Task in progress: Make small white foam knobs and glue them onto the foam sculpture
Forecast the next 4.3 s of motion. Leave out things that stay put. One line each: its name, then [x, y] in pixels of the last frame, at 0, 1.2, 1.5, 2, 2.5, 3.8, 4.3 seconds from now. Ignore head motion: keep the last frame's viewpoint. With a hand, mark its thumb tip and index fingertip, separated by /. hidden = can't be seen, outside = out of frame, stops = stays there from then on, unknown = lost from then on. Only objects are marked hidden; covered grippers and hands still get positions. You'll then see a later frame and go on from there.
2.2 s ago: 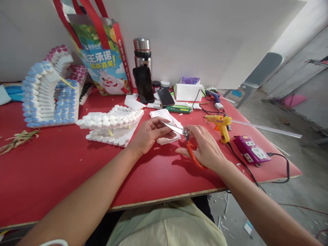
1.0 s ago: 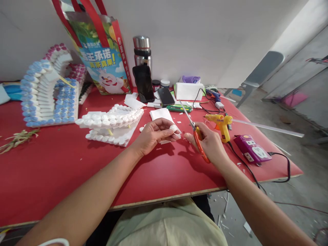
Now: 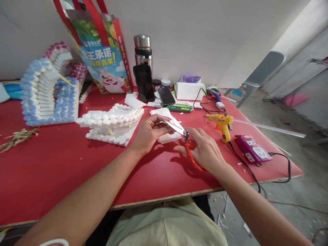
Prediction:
scissors with red and yellow handles: [188, 139] [188, 138] [189, 139] [190, 141] [191, 142] [191, 142] [199, 133]
small white knob: [170, 124] [172, 125] [173, 126] [173, 126] [173, 127] [175, 130] [177, 132]
left hand: [174, 128]/[169, 122] [172, 128]/[171, 123] [172, 130]/[171, 125] [174, 131]/[174, 127] [174, 131]/[174, 128] [177, 135]/[177, 133] [176, 134]/[176, 130]
right hand: [177, 146]/[184, 132] [177, 151]/[185, 131] [179, 150]/[185, 133] [182, 144]/[187, 136] [184, 145]/[187, 137] [180, 153]/[188, 138] [189, 137]/[195, 134]

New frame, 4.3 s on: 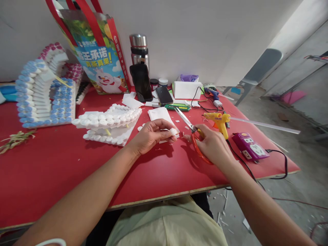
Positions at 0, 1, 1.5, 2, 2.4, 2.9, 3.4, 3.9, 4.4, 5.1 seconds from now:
small white knob: [174, 132] [166, 121] [166, 122] [165, 123] [162, 121] [146, 118] [146, 121] [145, 124] hidden hidden
left hand: [173, 133]/[173, 130] [166, 122]/[166, 119] [167, 124]/[163, 122] [165, 122]/[168, 123] [164, 122]/[164, 123] [149, 119]/[150, 120] [149, 129]/[149, 132] [146, 119]/[148, 121] [150, 118]/[152, 121] [152, 118]/[154, 121]
right hand: [187, 136]/[193, 133] [163, 127]/[164, 116] [167, 123]/[166, 122] [175, 115]/[169, 120] [171, 118]/[174, 124] [183, 116]/[182, 119] [175, 121]/[172, 121] [172, 127]/[170, 129] [162, 138]/[164, 134] [163, 132]/[167, 131]

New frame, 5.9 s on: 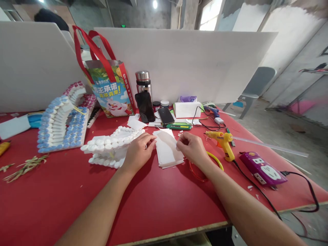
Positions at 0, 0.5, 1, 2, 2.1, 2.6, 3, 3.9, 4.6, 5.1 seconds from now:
white tissue sheet: [169, 141] [177, 146] [173, 153] [179, 158] [179, 159] [178, 161] [177, 161] [177, 156] [177, 153] [172, 149]
left hand: [155, 141]/[157, 141] [161, 135]/[163, 133] [169, 145]/[166, 142] [160, 145]/[164, 143] [158, 145]/[165, 143] [166, 144]/[169, 149] [167, 144]/[168, 151] [164, 146]/[167, 146] [169, 149]/[170, 145] [162, 145]/[166, 144]
right hand: [179, 144]/[180, 146] [187, 138]/[187, 140] [173, 143]/[170, 141] [177, 145]/[174, 145] [177, 145]/[174, 146] [177, 147]/[173, 148] [169, 150]/[170, 148] [177, 147]/[173, 147] [171, 147]/[172, 148] [173, 149]/[169, 147]

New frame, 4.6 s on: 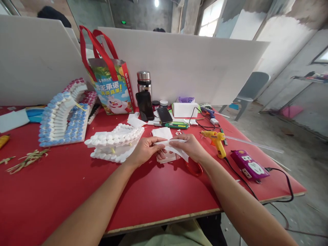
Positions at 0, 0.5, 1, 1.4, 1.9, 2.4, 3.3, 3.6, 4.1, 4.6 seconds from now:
white tissue sheet: [174, 148] [170, 144] [175, 151] [182, 157] [184, 158] [186, 158] [184, 160] [187, 164] [185, 160] [186, 164]
left hand: [167, 145]/[168, 142] [161, 141]/[165, 140] [158, 141]/[160, 141] [167, 146]/[167, 147] [166, 146]/[170, 148] [167, 143]/[169, 142] [166, 148]/[162, 156] [166, 150]/[163, 156] [162, 140]/[165, 152] [169, 146]/[166, 153]
right hand: [170, 143]/[170, 145] [171, 145]/[167, 143] [190, 127]/[185, 130] [166, 148]/[171, 152] [169, 145]/[170, 148] [171, 144]/[172, 147] [169, 151]/[169, 153] [170, 149]/[172, 152] [170, 145]/[171, 148] [170, 147]/[172, 150]

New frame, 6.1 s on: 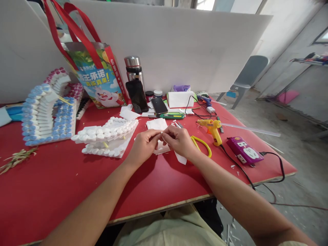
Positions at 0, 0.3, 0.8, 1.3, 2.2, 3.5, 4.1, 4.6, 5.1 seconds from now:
white tissue sheet: [178, 154] [176, 153] [177, 149] [180, 152] [177, 145] [176, 149] [176, 149] [173, 145] [175, 143]
right hand: [163, 135]/[164, 139] [161, 133]/[164, 139] [163, 130]/[163, 135] [165, 132]/[164, 138] [163, 133]/[167, 136] [163, 135]/[164, 139] [163, 134]/[165, 138] [166, 128]/[160, 132] [163, 136]/[161, 137]

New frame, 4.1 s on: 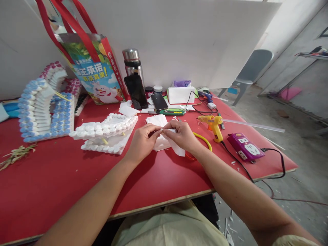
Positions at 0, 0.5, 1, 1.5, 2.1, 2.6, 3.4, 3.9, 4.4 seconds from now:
white tissue sheet: [176, 146] [173, 141] [176, 139] [170, 142] [171, 143] [169, 143] [167, 143] [169, 144] [172, 142]
right hand: [163, 131]/[165, 134] [166, 124]/[160, 129] [163, 132]/[161, 133] [162, 130]/[166, 134] [163, 130]/[165, 135] [163, 130]/[165, 132] [163, 127]/[166, 134] [163, 130]/[166, 136] [164, 126]/[165, 133]

